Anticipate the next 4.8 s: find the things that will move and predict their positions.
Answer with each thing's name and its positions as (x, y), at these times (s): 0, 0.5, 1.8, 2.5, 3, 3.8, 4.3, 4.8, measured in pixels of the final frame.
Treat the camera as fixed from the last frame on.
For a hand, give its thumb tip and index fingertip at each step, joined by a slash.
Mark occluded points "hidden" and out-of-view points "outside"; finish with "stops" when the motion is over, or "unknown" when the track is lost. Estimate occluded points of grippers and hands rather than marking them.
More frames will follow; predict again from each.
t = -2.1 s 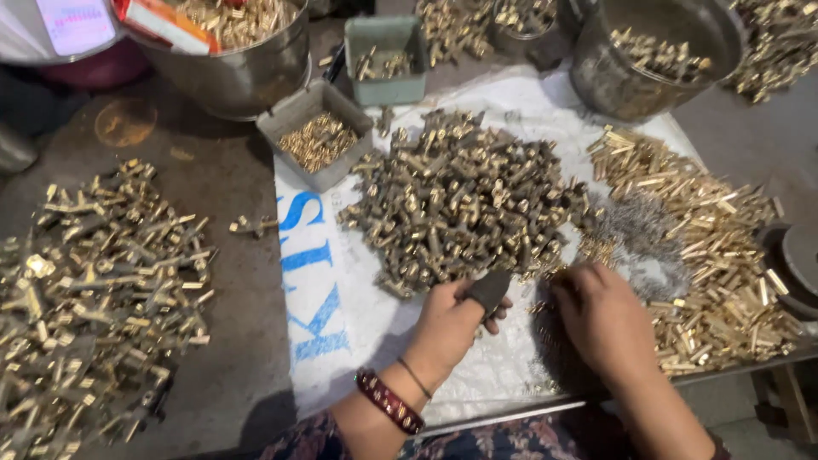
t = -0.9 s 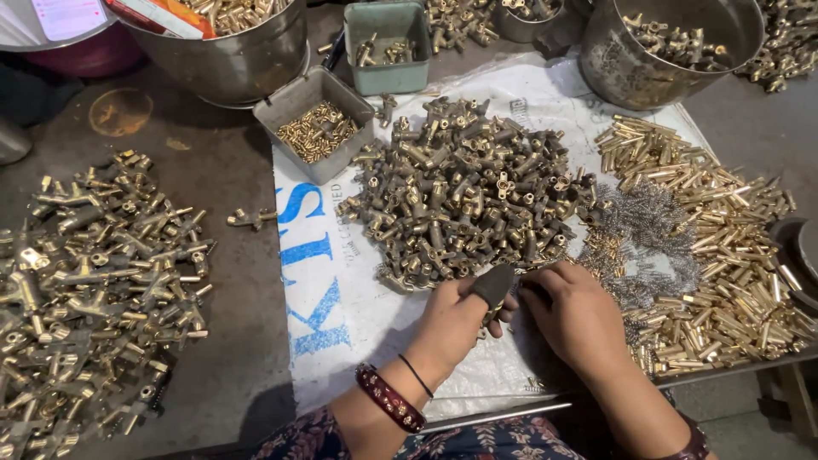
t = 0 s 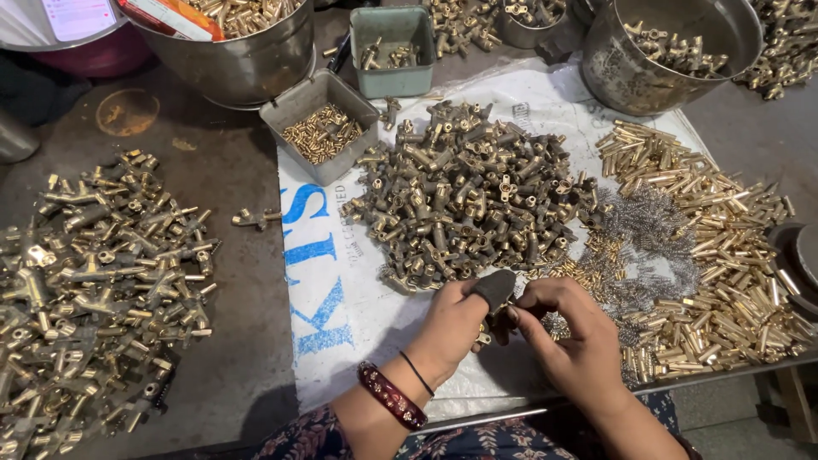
left hand: (497, 283)/(505, 306) (497, 283)/(505, 307) (497, 280)/(510, 310) (493, 284)/(504, 306) (506, 293)/(518, 320) (506, 312)/(518, 326) (140, 296)/(112, 269) (417, 288)/(427, 263)
right hand: (516, 316)/(529, 301) (513, 317)/(525, 304) (521, 318)/(530, 302) (514, 325)/(521, 310) (521, 338)/(524, 322) (518, 341)/(526, 328) (593, 339)/(592, 324) (595, 343)/(592, 331)

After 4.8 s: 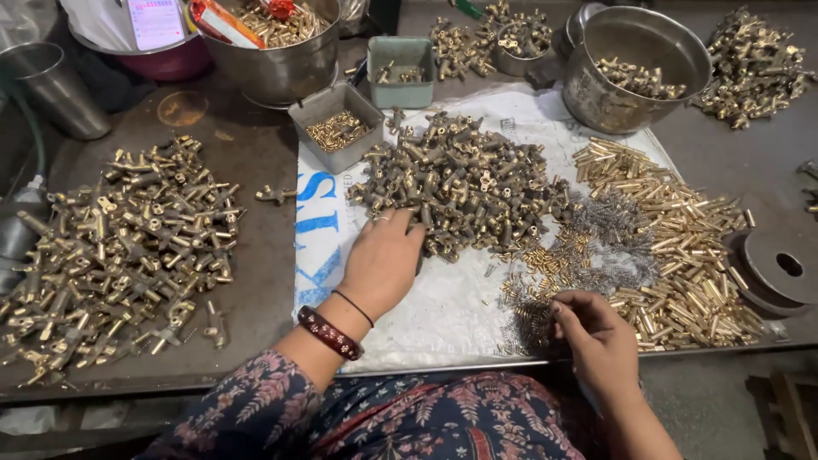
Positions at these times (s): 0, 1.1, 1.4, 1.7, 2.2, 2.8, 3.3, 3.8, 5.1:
brass valve body: hidden (464, 287) (494, 292) (497, 289) (482, 287) (499, 285) (513, 303) (487, 325) (470, 303)
tangled clump of small steel springs: (610, 217) (610, 217) (610, 217) (610, 217) (612, 235) (602, 228) (594, 223) stops
left hand: (409, 249)/(418, 230) (466, 297)/(474, 278) (490, 308)/(495, 285) (488, 307)/(492, 280) (500, 302)/(495, 283) (518, 292)/(518, 282) (515, 318)/(517, 300) (494, 316)/(499, 320) (477, 264)/(484, 297)
right hand: (557, 309)/(556, 300) (535, 277)/(530, 259) (523, 291)/(523, 275) (518, 290)/(520, 281) (633, 217)/(633, 209) (625, 213)/(626, 197) (536, 296)/(532, 286) (510, 304)/(502, 291) (491, 290)/(490, 277)

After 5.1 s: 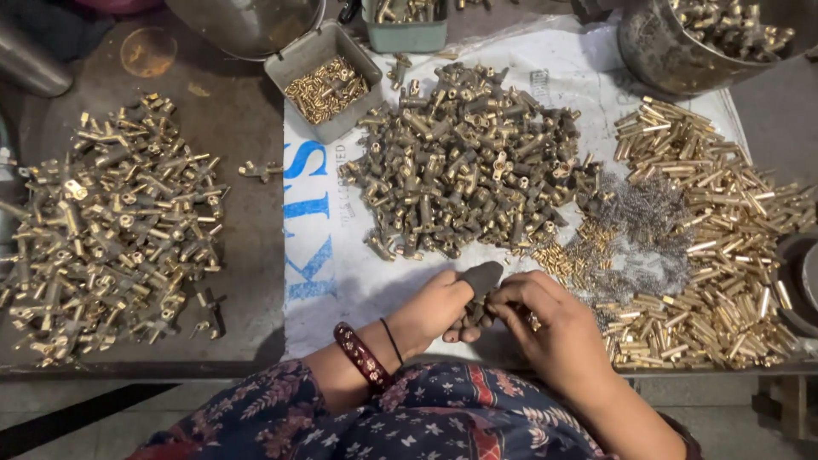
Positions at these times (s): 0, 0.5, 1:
brass valve body: (474, 314) (470, 292) (499, 291)
left hand: (488, 269)/(492, 307) (478, 272)/(487, 289) (496, 313)/(506, 292)
right hand: (499, 312)/(501, 297) (555, 229)/(569, 216) (582, 254)/(584, 244)

